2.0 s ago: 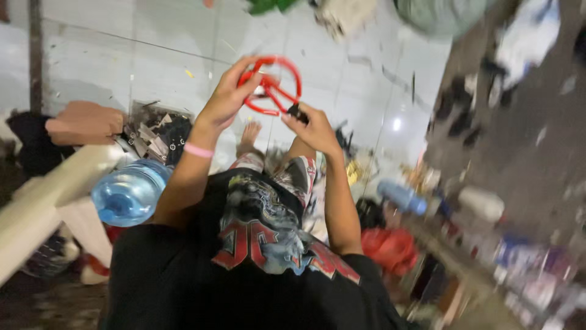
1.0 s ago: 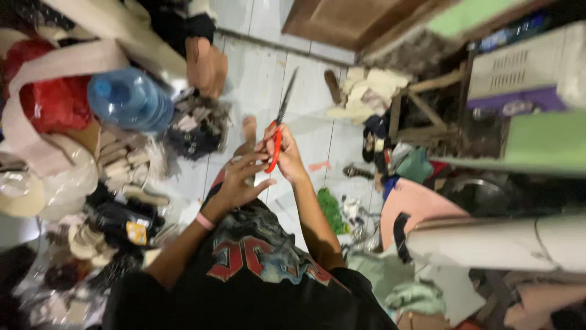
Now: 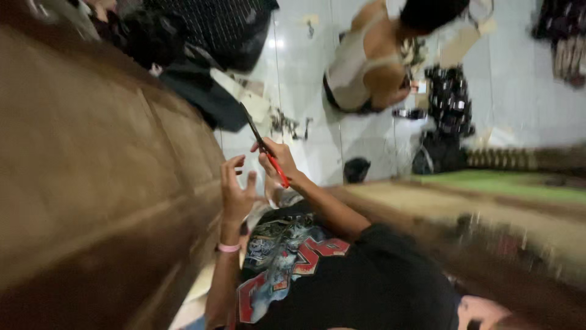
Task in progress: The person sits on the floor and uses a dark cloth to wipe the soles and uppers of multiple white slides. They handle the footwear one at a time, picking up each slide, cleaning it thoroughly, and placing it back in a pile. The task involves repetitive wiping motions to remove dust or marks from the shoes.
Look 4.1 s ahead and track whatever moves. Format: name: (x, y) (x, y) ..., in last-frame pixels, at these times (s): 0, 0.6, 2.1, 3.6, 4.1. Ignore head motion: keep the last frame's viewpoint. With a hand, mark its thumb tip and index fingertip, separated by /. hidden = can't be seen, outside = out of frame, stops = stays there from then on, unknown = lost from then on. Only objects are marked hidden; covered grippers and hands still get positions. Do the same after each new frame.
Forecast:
red-handled scissors: (266, 152) outside outside outside outside
left hand: (254, 173)/(242, 161) outside outside outside outside
right hand: (258, 154)/(256, 151) outside outside outside outside

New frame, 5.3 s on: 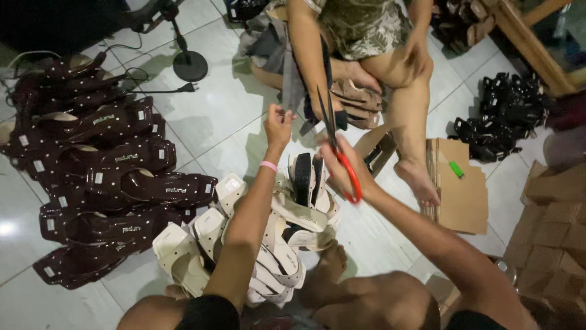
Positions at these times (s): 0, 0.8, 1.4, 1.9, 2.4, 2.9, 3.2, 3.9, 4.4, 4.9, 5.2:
red-handled scissors: (337, 154) (324, 170) (323, 156) (335, 156) (330, 149) (319, 159) (308, 164) (339, 194) (337, 199) (336, 211) (335, 213)
grey garment with red print: (288, 69) (282, 81) (280, 104) (290, 104) (295, 103) (279, 110) (294, 106) (297, 114) (299, 112) (304, 123) (304, 127)
left hand: (291, 110)/(284, 108) (260, 108)/(260, 110) (304, 164)/(298, 159) (268, 131)/(263, 129) (293, 169)/(291, 170) (258, 156)/(253, 150) (271, 161)/(272, 159) (296, 164)/(288, 160) (304, 164)/(289, 160) (316, 184)/(310, 182) (316, 185)/(307, 176)
right hand: (324, 147)/(320, 141) (320, 166)/(309, 163) (311, 146)/(311, 150) (316, 158)/(324, 152) (310, 152)/(320, 146) (303, 160)/(309, 153) (296, 147)/(292, 166) (347, 185)/(326, 194) (358, 183)/(319, 202) (349, 194)/(326, 215) (343, 198)/(332, 219)

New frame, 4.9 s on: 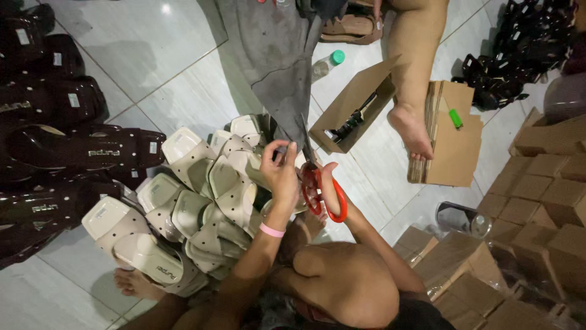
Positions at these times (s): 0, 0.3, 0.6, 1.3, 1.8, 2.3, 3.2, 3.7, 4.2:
red-handled scissors: (317, 179) (316, 181) (318, 177) (316, 168) (315, 159) (329, 167) (339, 119) (346, 120) (335, 126)
grey garment with red print: (275, 60) (276, 65) (277, 65) (272, 68) (275, 68) (271, 68) (278, 73) (277, 63) (280, 60)
left hand: (293, 145)/(286, 142) (293, 146)/(281, 134) (297, 149)/(282, 133) (290, 152)/(275, 137) (290, 156)/(274, 139) (280, 154)/(269, 136) (292, 164)/(292, 147) (286, 137)/(276, 133) (264, 131)/(259, 119)
right hand: (335, 160)/(304, 182) (327, 164)/(312, 186) (332, 165)/(308, 176) (329, 153)/(301, 154) (327, 145)/(310, 165) (343, 152)/(318, 168) (319, 122)/(356, 124) (331, 116)/(360, 124) (318, 136)/(326, 129)

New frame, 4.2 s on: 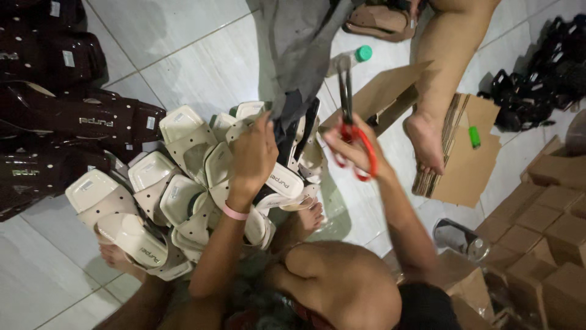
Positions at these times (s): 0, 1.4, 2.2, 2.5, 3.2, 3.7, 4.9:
red-handled scissors: (349, 130) (341, 112) (364, 117) (370, 120) (330, 143) (299, 141) (332, 96)
grey garment with red print: (300, 48) (303, 48) (311, 44) (316, 46) (291, 50) (251, 23) (252, 25)
left hand: (272, 124)/(267, 110) (313, 154)/(321, 134) (322, 111)/(330, 98) (326, 120)/(331, 114) (281, 120)/(270, 101) (230, 126)/(229, 107) (262, 84)/(249, 77)
right hand: (329, 138)/(339, 131) (317, 116)/(330, 114) (337, 126)/(355, 114) (348, 130)/(363, 113) (308, 151)/(317, 139) (310, 122)/(289, 146) (304, 111)/(324, 90)

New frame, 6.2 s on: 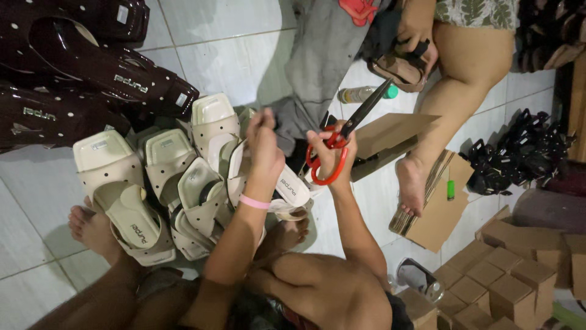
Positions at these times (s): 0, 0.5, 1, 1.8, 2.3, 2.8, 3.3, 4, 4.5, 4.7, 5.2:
red-handled scissors: (342, 138) (331, 120) (339, 167) (340, 158) (353, 160) (355, 164) (337, 142) (342, 120) (340, 135) (321, 139) (338, 142)
grey garment with red print: (322, 60) (309, 57) (299, 61) (310, 66) (313, 71) (311, 68) (314, 62) (321, 67) (324, 65) (315, 70) (322, 73)
left hand: (268, 111)/(270, 109) (254, 107)/(268, 106) (252, 120)/(248, 115) (287, 150)/(258, 124) (272, 149)/(260, 126) (294, 162)/(271, 135) (275, 133)/(271, 152) (270, 133)/(269, 103) (289, 136)/(296, 116) (281, 128)/(289, 122) (291, 146)/(298, 133)
right hand: (311, 136)/(332, 130) (308, 118)/(324, 109) (342, 162)/(326, 168) (344, 143)/(337, 169) (352, 159)/(360, 168) (361, 163)/(356, 175) (312, 147)/(327, 136) (318, 120)/(335, 113) (321, 132)/(332, 133) (296, 132)/(313, 130) (313, 134)/(332, 135)

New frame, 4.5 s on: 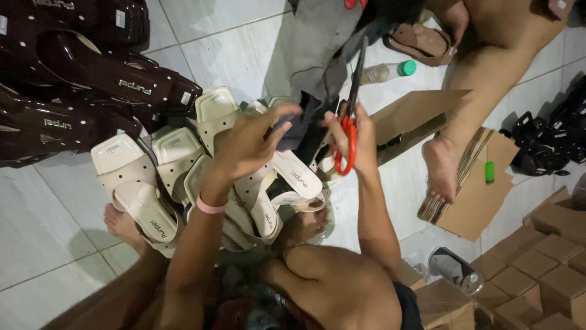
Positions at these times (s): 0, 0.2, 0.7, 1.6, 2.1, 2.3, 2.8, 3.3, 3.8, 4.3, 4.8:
red-handled scissors: (348, 121) (327, 127) (346, 128) (340, 136) (298, 187) (294, 177) (288, 170) (296, 172) (295, 167) (298, 161) (353, 172)
grey garment with red print: (325, 46) (316, 52) (324, 55) (331, 51) (328, 34) (333, 33) (326, 39) (329, 40) (337, 44) (349, 41) (349, 41)
small dark cloth piece: hidden hidden hidden hidden hidden hidden hidden hidden hidden (274, 143) (266, 134)
left hand: (288, 127)/(294, 106) (280, 120)/(288, 112) (291, 138)/(297, 123) (269, 141)/(285, 117) (271, 118)/(266, 98) (272, 118)/(264, 89) (259, 132)/(255, 101) (261, 133)/(260, 97) (267, 143)/(270, 107) (273, 157)/(277, 122) (269, 139)/(268, 105)
right hand: (327, 119)/(339, 119) (300, 122)/(318, 118) (318, 123)/(339, 122) (316, 129)/(333, 128) (331, 182)/(294, 211) (339, 178)/(274, 174) (317, 151)/(275, 171) (324, 168)/(277, 168) (310, 149)/(283, 171) (325, 146)/(290, 171) (341, 174)/(337, 163)

